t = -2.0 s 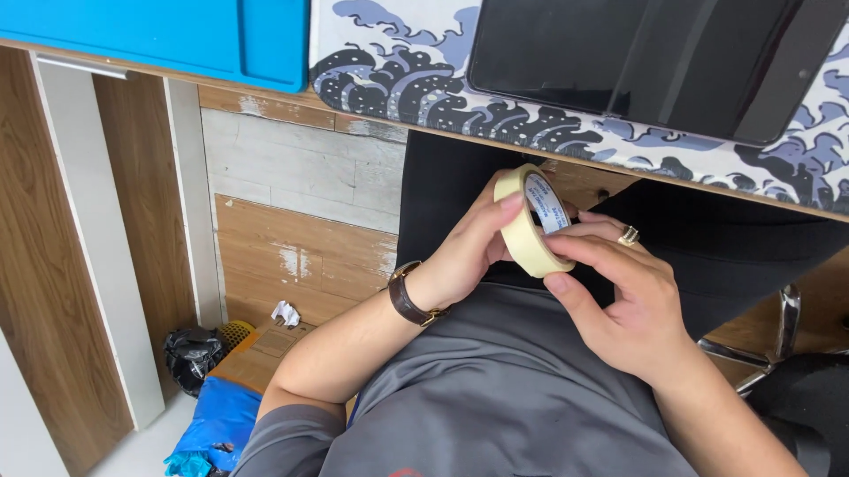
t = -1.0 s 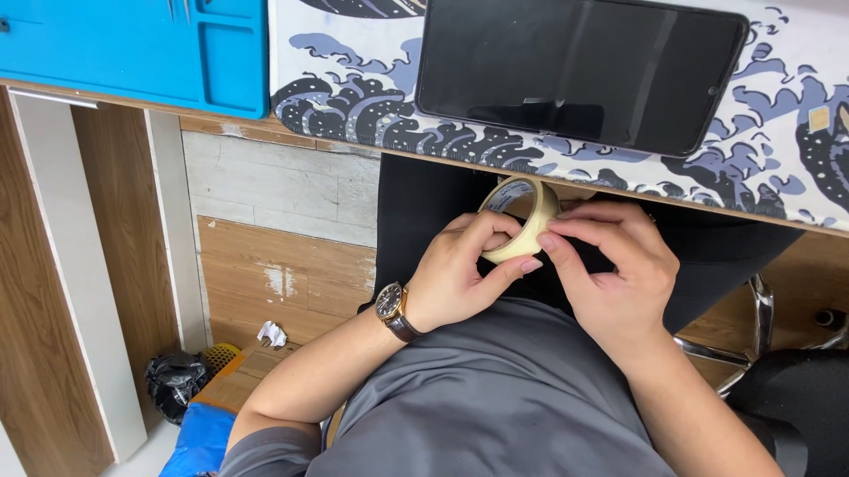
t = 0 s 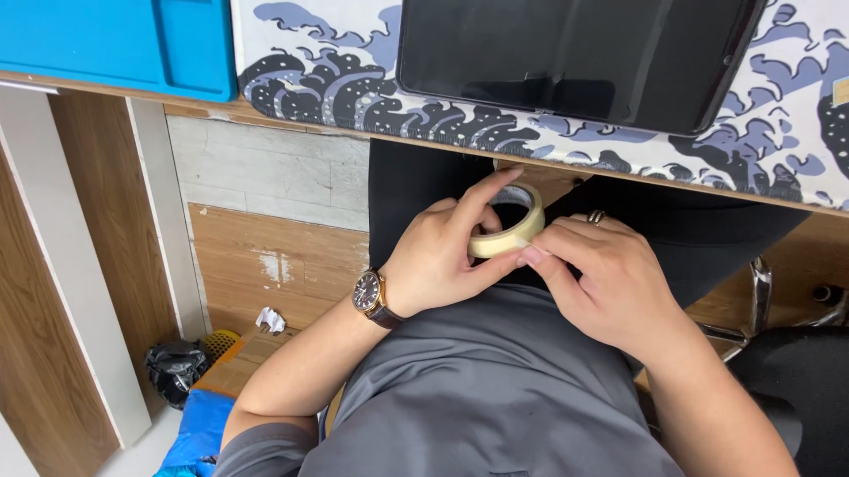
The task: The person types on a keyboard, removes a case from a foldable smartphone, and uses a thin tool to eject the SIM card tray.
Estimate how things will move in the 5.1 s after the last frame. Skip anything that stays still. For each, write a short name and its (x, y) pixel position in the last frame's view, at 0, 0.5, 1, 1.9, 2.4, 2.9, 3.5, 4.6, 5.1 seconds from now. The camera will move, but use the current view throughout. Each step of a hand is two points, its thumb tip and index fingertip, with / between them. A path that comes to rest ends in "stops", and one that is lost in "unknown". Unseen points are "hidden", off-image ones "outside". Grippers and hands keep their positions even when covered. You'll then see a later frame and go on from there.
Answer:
roll of cream masking tape: (505, 220) (490, 203) (493, 209) outside hidden hidden hidden hidden hidden
small strip of masking tape: (543, 243) (565, 242) hidden hidden hidden hidden hidden hidden hidden
left hand: (525, 255)/(519, 190) (509, 239)/(524, 242) (504, 273)/(523, 266) unknown
right hand: (534, 245)/(539, 260) (547, 265)/(582, 206) (521, 267)/(534, 265) (632, 288)/(592, 267) outside outside outside outside outside

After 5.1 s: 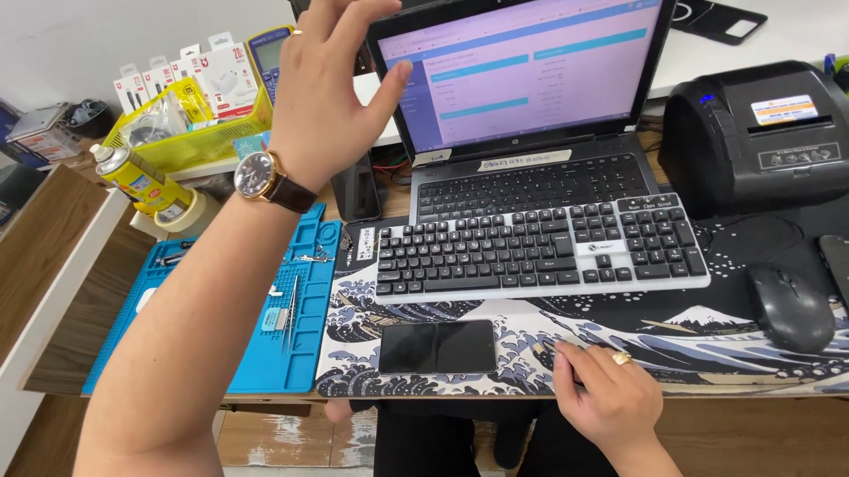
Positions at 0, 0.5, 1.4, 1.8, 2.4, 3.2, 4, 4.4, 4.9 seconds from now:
black smartphone with notched screen: hidden hidden hidden hidden (392, 167) (308, 465) outside outside outside
SIM ejector pin on yellow band: hidden hidden hidden hidden hidden hidden hidden (248, 458) (265, 459)
left hand: (401, 64)/(397, 15) (406, 88)/(405, 54) (368, 88)/(350, 54) unknown
right hand: (566, 348)/(560, 348) (562, 349)/(556, 349) (564, 347)/(557, 350) (567, 347)/(558, 351) (569, 348)/(559, 346) outside/(334, 460) (245, 433)/(243, 395) (246, 463)/(248, 465) (259, 460)/(266, 454)

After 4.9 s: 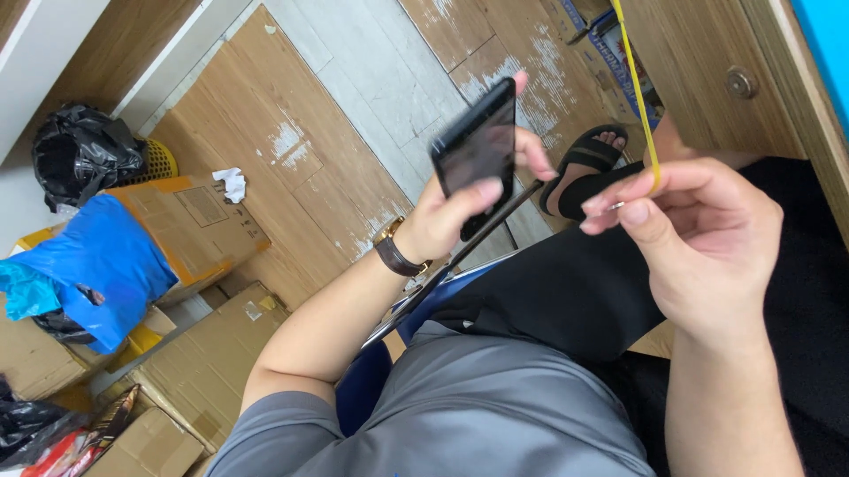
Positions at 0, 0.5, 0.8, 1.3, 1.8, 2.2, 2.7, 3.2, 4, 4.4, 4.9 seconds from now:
black smartphone with notched screen: (475, 159) (520, 228) (516, 195) (521, 210) (531, 210) (527, 205) (532, 199) (513, 195) (523, 175) (502, 156) (522, 156)
SIM ejector pin on yellow band: (624, 203) (609, 213) (607, 215) (585, 229) (583, 220) (582, 218) (585, 209) (572, 201) (586, 170) (610, 89) (596, 134)
silver SIM card tray: hidden hidden hidden hidden hidden hidden hidden hidden hidden (573, 119) (558, 162)
black microSD card: hidden hidden hidden hidden hidden hidden hidden hidden hidden (572, 126) (557, 168)
left hand: (486, 181)/(512, 85) (518, 190)/(547, 206) (511, 153)/(545, 177) (523, 169)/(548, 200) (534, 171)/(554, 190) (532, 166)/(551, 181) (539, 160)/(549, 193) (523, 163)/(540, 178) (525, 144)/(534, 159) (500, 126)/(509, 134) (541, 155)/(532, 136)
right hand: (620, 199)/(622, 189) (611, 212)/(623, 206) (618, 211)/(626, 210) (596, 220)/(603, 223) (591, 214)/(598, 214) (592, 210)/(597, 210) (594, 202)/(600, 204) (575, 194)/(576, 200) (583, 166)/(583, 172) (603, 95)/(596, 95) (588, 131)/(589, 132)

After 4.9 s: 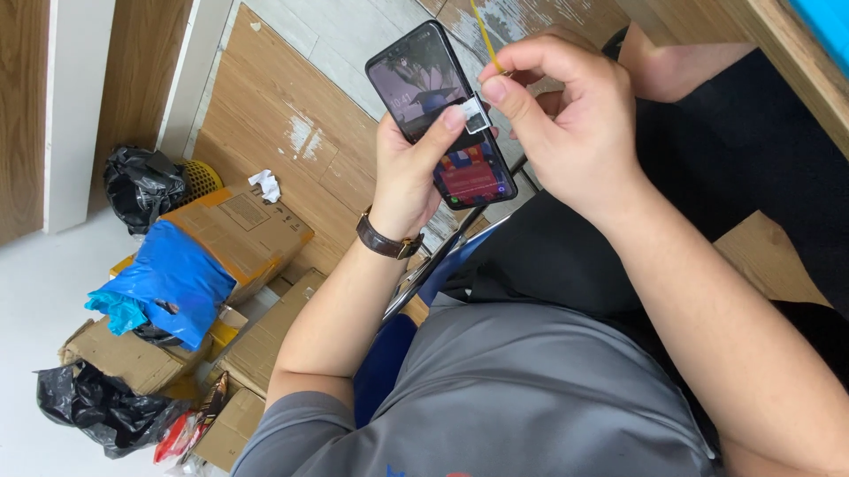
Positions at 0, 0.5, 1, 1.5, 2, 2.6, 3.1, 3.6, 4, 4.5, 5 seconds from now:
black smartphone with notched screen: (440, 117) (438, 119) (439, 129) (540, 197) (684, 325) (703, 312) (697, 312) (697, 317) (717, 326) (776, 376) (778, 362)
SIM ejector pin on yellow band: (499, 74) (489, 90) hidden hidden hidden hidden hidden hidden hidden hidden hidden
silver SIM card tray: (474, 115) (473, 120) (473, 135) (599, 222) (718, 420) (763, 356) (757, 354) (743, 354) (746, 356) (777, 403) (782, 384)
black microSD card: (475, 123) (475, 128) (475, 142) (584, 261) (726, 415) (751, 360) (747, 358) (735, 358) (739, 362) (771, 409) (757, 384)
left hand: (455, 112)/(451, 90) (464, 112)/(451, 94) (467, 127)/(455, 112) (578, 214)/(564, 200) (722, 345)/(713, 308) (745, 327)/(725, 307) (737, 323)/(723, 309) (734, 333)/(721, 305) (763, 357)/(760, 247) (787, 395)/(769, 391) (802, 379)/(777, 395)
right hand: (487, 73)/(491, 74) (488, 90)/(489, 88) (516, 62)/(510, 27) (606, 213)/(618, 215) (750, 428)/(738, 432) (777, 359)/(784, 356) (775, 355)/(766, 347) (754, 350)/(760, 353) (765, 357)/(760, 359) (780, 395)/(781, 400) (760, 377)/(778, 393)

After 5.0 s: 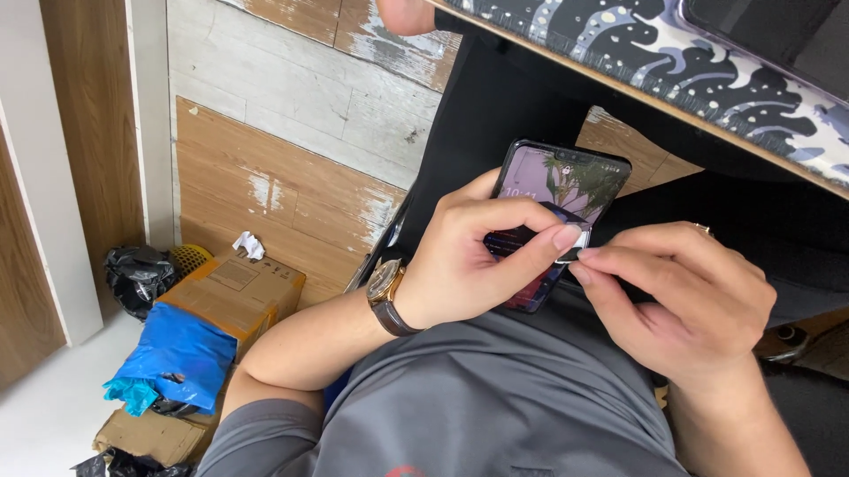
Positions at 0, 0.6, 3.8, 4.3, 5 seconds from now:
black smartphone with notched screen: (550, 223) (547, 212) (603, 225) (618, 223) (623, 220)
silver SIM card tray: (576, 244) (577, 222) (647, 235) (665, 234) (663, 231)
small gold and white SIM card: hidden hidden (805, 327) (667, 246) (661, 236)
left hand: (570, 230)/(564, 254) (565, 220)/(568, 238) (635, 226)/(636, 236) (645, 232)/(651, 236) (648, 235)/(655, 235)
right hand: (573, 248)/(588, 256) (577, 221)/(580, 232) (846, 319)/(795, 324) (688, 240)/(700, 241) (668, 229)/(695, 239)

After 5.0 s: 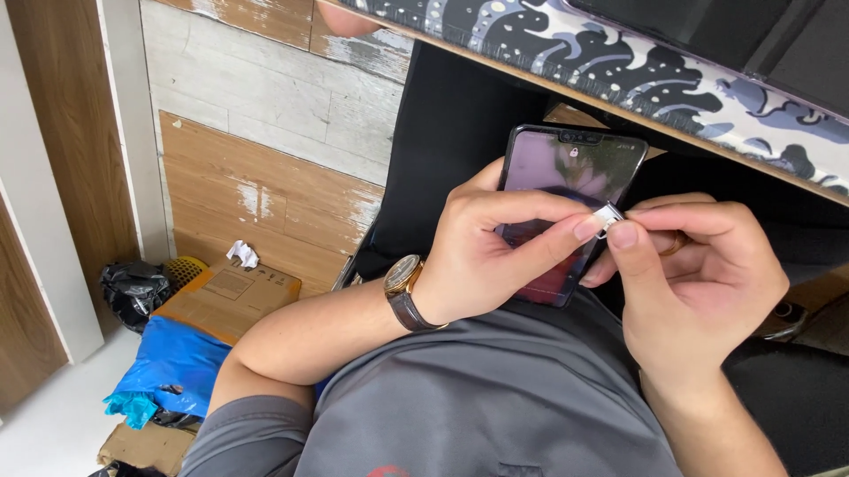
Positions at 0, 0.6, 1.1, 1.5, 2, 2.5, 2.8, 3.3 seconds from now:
black smartphone with notched screen: (564, 212) (563, 209) (557, 206) (562, 205) (570, 190) (558, 213) (528, 224) (518, 202)
silver SIM card tray: (606, 220) (603, 224) (599, 221) (596, 221) (599, 231) (616, 237) (613, 230) (578, 237)
small gold and white SIM card: (609, 225) (598, 234) (599, 229) (598, 228) (599, 232) (612, 244) (604, 238) (574, 244)
left hand: (587, 225)/(596, 225) (588, 225)/(589, 225) (587, 221)/(586, 220) (581, 220)/(585, 226) (579, 227)/(588, 233) (574, 220)/(591, 205) (538, 188)/(498, 80) (528, 168)/(501, 103)
right hand: (615, 218)/(641, 226) (607, 227)/(617, 205) (595, 228)/(616, 208) (596, 225)/(616, 208) (590, 231)/(605, 212) (615, 231)/(628, 220) (604, 231)/(627, 207) (578, 238)/(599, 221)

